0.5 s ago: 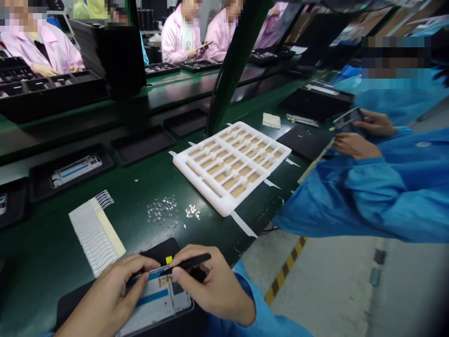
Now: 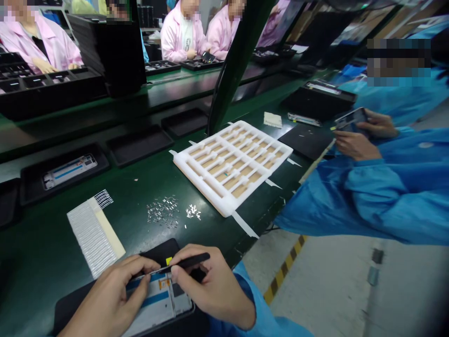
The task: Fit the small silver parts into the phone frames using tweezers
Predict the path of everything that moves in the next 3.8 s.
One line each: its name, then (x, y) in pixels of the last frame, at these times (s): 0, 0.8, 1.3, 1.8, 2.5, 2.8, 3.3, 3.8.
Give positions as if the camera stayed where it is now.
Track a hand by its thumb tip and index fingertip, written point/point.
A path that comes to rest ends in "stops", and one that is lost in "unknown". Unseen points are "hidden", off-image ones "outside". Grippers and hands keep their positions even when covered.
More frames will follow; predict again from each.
black tweezers: (187, 263) (190, 269) (192, 279) (191, 289) (197, 276) (209, 268) (197, 314) (191, 295)
left hand: (154, 273)/(163, 267) (154, 271)/(159, 273) (159, 270)/(164, 267) (151, 270)/(161, 267) (113, 216)/(112, 214) (105, 206)/(105, 209) (133, 275)/(138, 258) (140, 302)/(145, 276)
right hand: (172, 267)/(168, 270) (176, 272)/(170, 273) (176, 279)/(167, 274) (175, 280)/(168, 277) (182, 275)/(174, 272) (194, 267)/(187, 265) (188, 288)/(173, 284) (183, 274)/(171, 280)

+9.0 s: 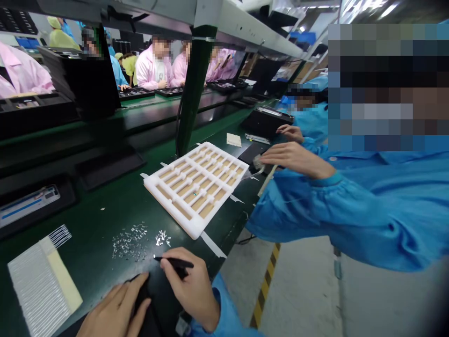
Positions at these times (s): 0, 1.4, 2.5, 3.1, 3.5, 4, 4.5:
black tweezers: (175, 262) (179, 247) (179, 256) (175, 264) (177, 258) (178, 261) (173, 263)
left hand: (149, 301)/(151, 276) (147, 274)/(153, 255) (148, 274)/(150, 253) (148, 278)/(147, 268) (148, 279)/(145, 271) stops
right hand: (166, 259)/(159, 260) (174, 244)/(166, 232) (168, 255)/(166, 252) (166, 265)/(158, 262) (167, 260)/(161, 256) (165, 264)/(159, 260) (163, 265)/(157, 261)

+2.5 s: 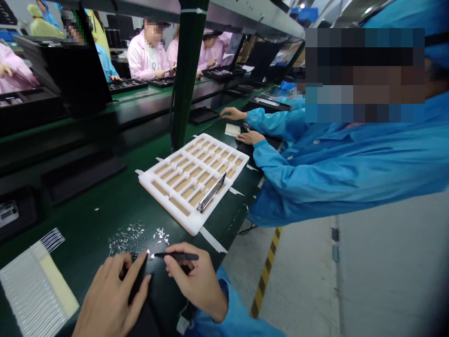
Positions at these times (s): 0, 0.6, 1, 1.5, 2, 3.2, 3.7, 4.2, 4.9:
black tweezers: (177, 256) (173, 264) (175, 257) (176, 261) (171, 263) (170, 252) (177, 254) (172, 268) (178, 266)
phone frame with blue strips: (212, 192) (212, 192) (212, 192) (212, 192) (212, 192) (212, 192) (212, 192) (212, 192) (218, 181)
left hand: (145, 276)/(147, 253) (145, 280)/(144, 269) (146, 281)/(142, 272) (145, 281)/(142, 274) (144, 282)/(142, 275) (144, 281)/(145, 266) (144, 279)/(147, 266) (154, 262)/(155, 239) (226, 183)/(218, 173)
right hand: (165, 255)/(163, 252) (164, 266)/(155, 263) (164, 260)/(159, 256) (162, 264)/(156, 261) (161, 265)/(154, 261) (154, 257)/(157, 259) (163, 253)/(161, 253) (162, 273)/(153, 265) (169, 274)/(157, 268)

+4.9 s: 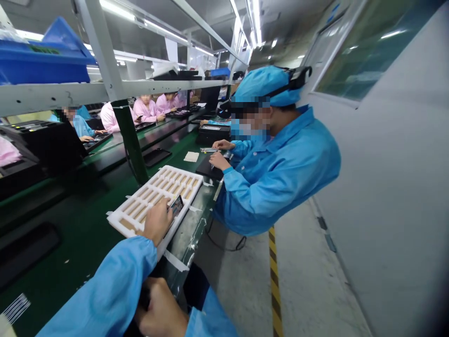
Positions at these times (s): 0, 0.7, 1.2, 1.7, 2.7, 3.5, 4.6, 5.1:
black tweezers: (138, 298) (143, 294) (133, 296) (129, 305) outside outside (120, 327) (118, 334)
phone frame with blue strips: (173, 208) hidden hidden outside outside outside outside outside
right hand: (128, 307)/(116, 303) (130, 300)/(128, 300) (120, 302)/(122, 300) (108, 318)/(110, 318) outside outside (108, 330)/outside (108, 336)/outside

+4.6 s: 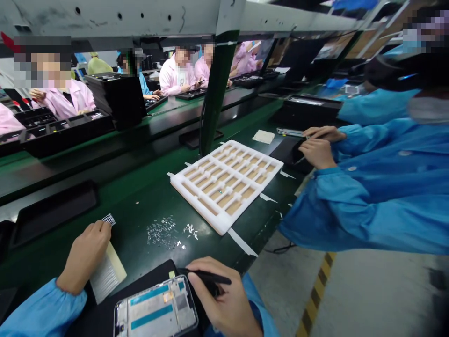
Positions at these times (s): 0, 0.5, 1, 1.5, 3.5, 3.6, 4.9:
black tweezers: (207, 276) (214, 284) (195, 317) hidden (215, 269) (217, 270) (200, 243)
thin white strip: hidden (126, 264) (157, 297) hidden hidden hidden hidden
left hand: (111, 230)/(110, 233) (124, 268)/(122, 262) (153, 305)/(152, 293) (145, 318)/(154, 297) unknown
right hand: (194, 272)/(186, 274) (204, 281)/(189, 291) (180, 291)/(170, 297) (181, 280)/(173, 283) (230, 258)/(205, 265) (231, 259)/(204, 263) (187, 244)/(186, 241)

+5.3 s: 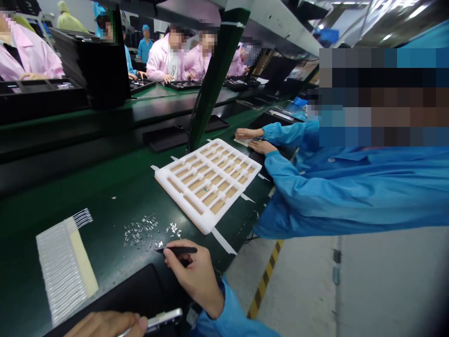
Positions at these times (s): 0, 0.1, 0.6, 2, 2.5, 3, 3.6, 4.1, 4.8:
black tweezers: (178, 250) (178, 250) (193, 275) (174, 297) (171, 313) (164, 314) (194, 281) outside (168, 316)
right hand: (165, 249)/(163, 250) (165, 249)/(163, 249) (171, 280)/(167, 281) (154, 300)/(148, 304) (154, 314)/(144, 309) (151, 308)/(139, 315) (180, 280)/(173, 283) (158, 327)/(146, 328) (166, 296)/(151, 302)

